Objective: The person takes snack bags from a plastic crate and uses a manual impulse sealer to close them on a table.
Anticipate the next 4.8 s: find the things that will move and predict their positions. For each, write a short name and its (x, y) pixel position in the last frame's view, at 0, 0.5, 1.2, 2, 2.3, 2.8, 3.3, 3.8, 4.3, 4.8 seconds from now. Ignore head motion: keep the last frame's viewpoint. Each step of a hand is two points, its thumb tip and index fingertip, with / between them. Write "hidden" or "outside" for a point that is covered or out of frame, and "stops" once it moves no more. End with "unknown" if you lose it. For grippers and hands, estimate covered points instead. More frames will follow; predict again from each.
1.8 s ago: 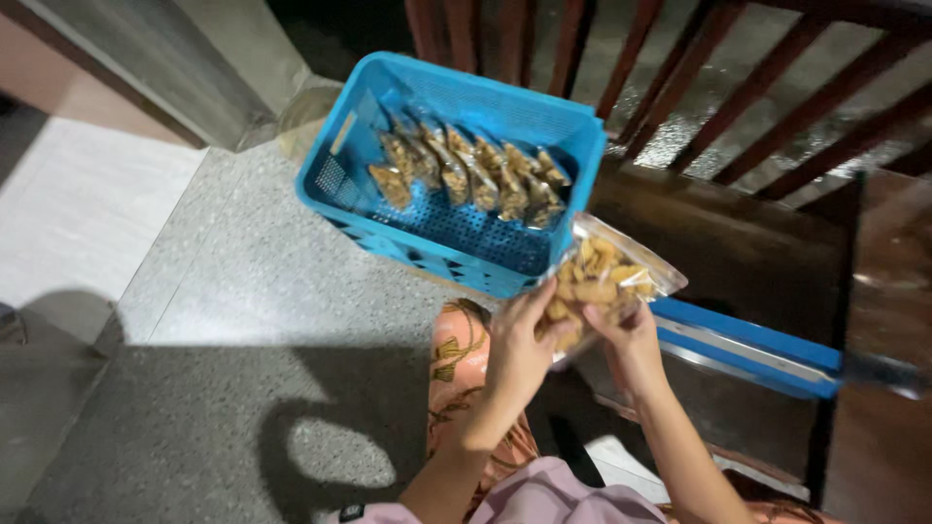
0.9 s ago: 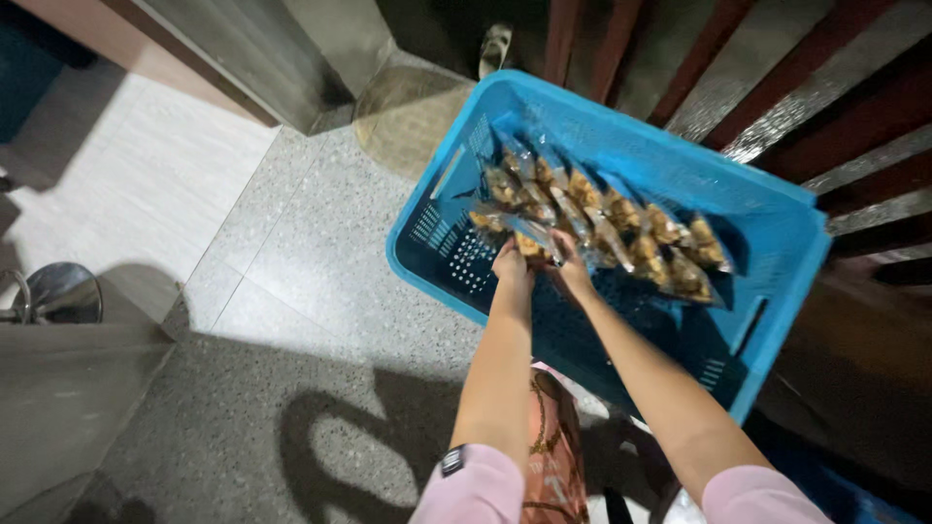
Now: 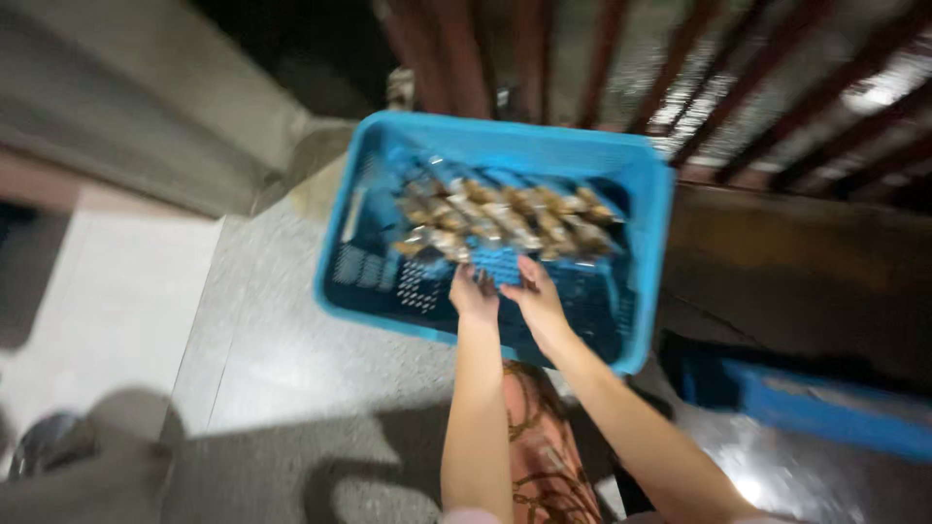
clear-front foil snack bag: hidden outside outside outside outside outside (790, 508) stops
blue impulse sealer with black-handled lever: (845, 408) (845, 408) (845, 408) (845, 408) (845, 408) (845, 408) (845, 408) (845, 408) (867, 439) (839, 419)
left hand: (462, 255)/(467, 251) outside outside outside outside outside/(882, 505) (786, 502)/(745, 448) (781, 495)/(736, 437) stops
right hand: (506, 289)/(516, 259) outside outside outside outside outside (826, 504)/(815, 475) outside outside outside

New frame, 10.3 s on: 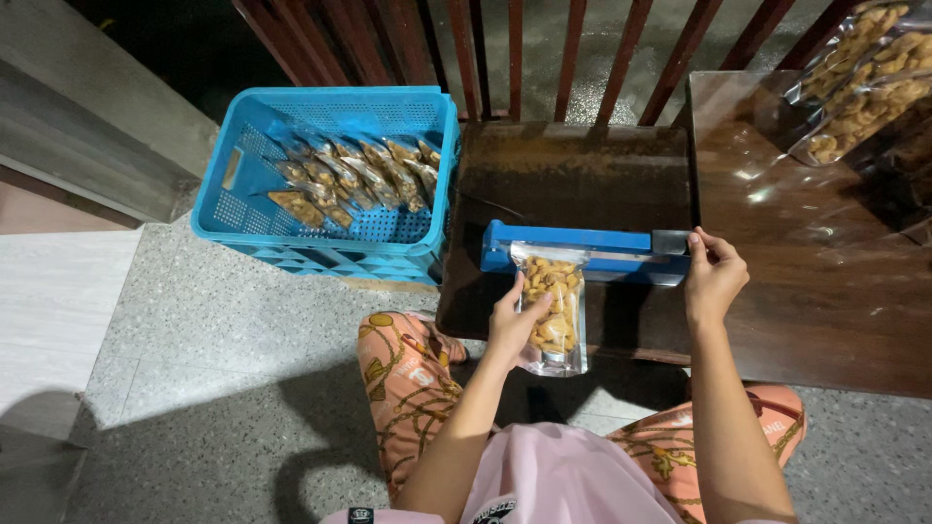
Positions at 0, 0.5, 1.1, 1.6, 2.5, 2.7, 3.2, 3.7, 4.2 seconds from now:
clear-front foil snack bag: (552, 307) (553, 309) (553, 309) (553, 309) (555, 309) (554, 310) (579, 318) (587, 336) (566, 316)
left hand: (550, 298)/(521, 274) (550, 298)/(521, 274) (549, 300)/(521, 276) (550, 300)/(521, 275) (551, 300)/(522, 275) (551, 299)/(524, 274) (579, 322)/(555, 287) (584, 332)/(582, 323) (549, 307)/(556, 310)
right hand: (693, 233)/(698, 230) (693, 233)/(698, 231) (694, 236)/(698, 232) (695, 238)/(698, 233) (699, 236)/(702, 233) (704, 240)/(716, 228) (618, 313)/(580, 306) (606, 347)/(605, 323) (736, 229)/(746, 218)

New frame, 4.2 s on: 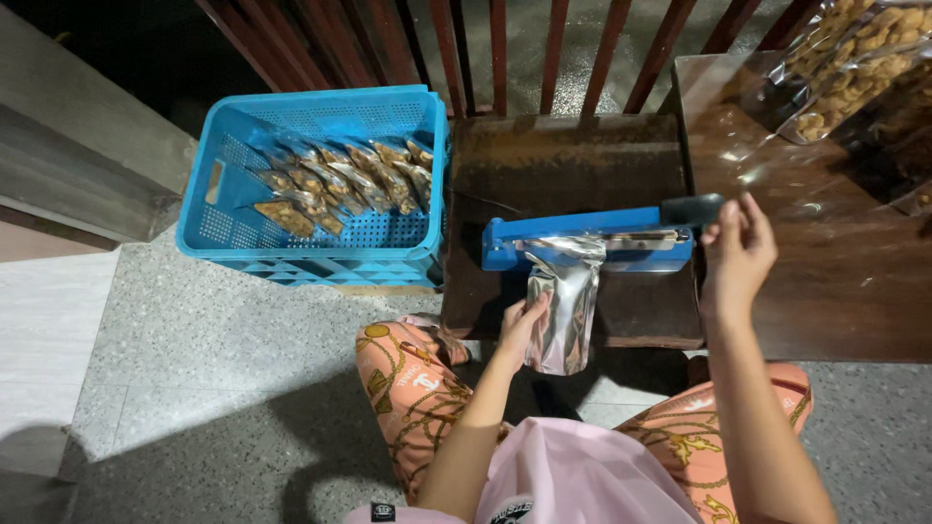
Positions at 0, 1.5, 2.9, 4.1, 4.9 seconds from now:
left hand: (545, 298)/(552, 301) (532, 292)/(538, 291) (552, 302)/(519, 270) (553, 302)/(519, 271) (574, 323)/(539, 281)
right hand: (726, 206)/(735, 194) (696, 217)/(688, 214) (690, 219)/(681, 215) (692, 221)/(682, 217) (592, 317)/(598, 283)

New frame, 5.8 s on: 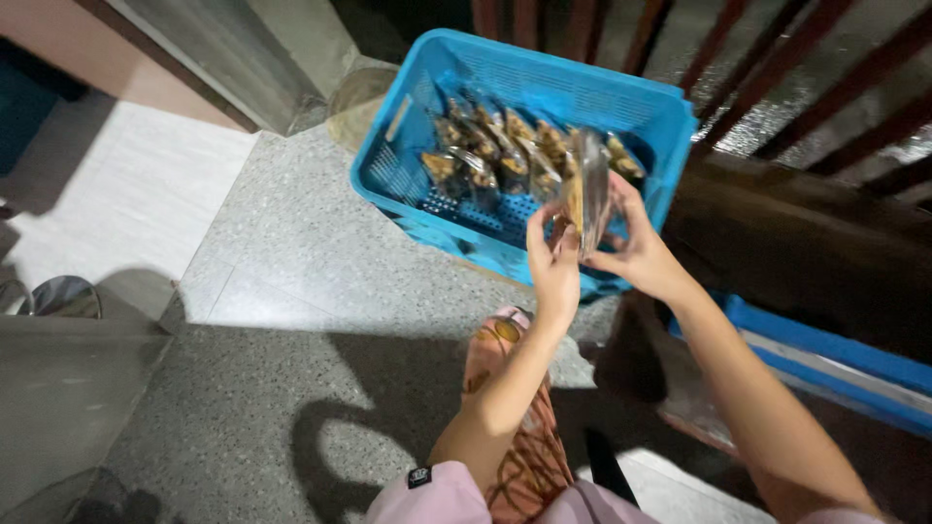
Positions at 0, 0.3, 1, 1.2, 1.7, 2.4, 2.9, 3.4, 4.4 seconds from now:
clear-front foil snack bag: (585, 194) (530, 188) (512, 181) (503, 161) stops
clear-front foil snack bag: outside outside outside outside outside outside outside outside (695, 415)
left hand: (571, 227)/(557, 204) (528, 209)/(522, 186) (506, 182)/(514, 180) (502, 195)/(500, 193) outside outside outside outside (757, 450)/(713, 384)
right hand: (590, 253)/(615, 174) (533, 227)/(534, 175) (514, 212)/(531, 180) (535, 203)/(540, 185) outside outside outside outside (782, 430)/(805, 410)

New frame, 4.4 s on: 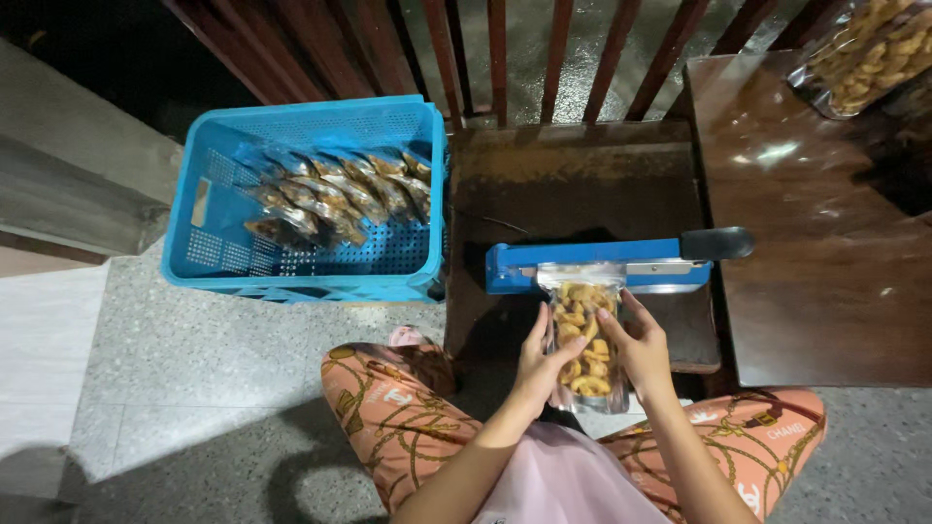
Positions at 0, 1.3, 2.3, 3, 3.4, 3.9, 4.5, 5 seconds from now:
clear-front foil snack bag: (587, 336) (568, 329) stops
left hand: (582, 339)/(548, 303) (560, 330)/(529, 300) (560, 332)/(523, 302) (561, 332)/(539, 303) (568, 335)/(540, 305) stops
right hand: (602, 314)/(621, 291) (693, 252)/(700, 241) (691, 258)/(696, 252) (691, 258)/(697, 255) (692, 260)/(698, 253) (691, 267)/(700, 248) (675, 278)/(700, 252) (694, 278)/(712, 237)

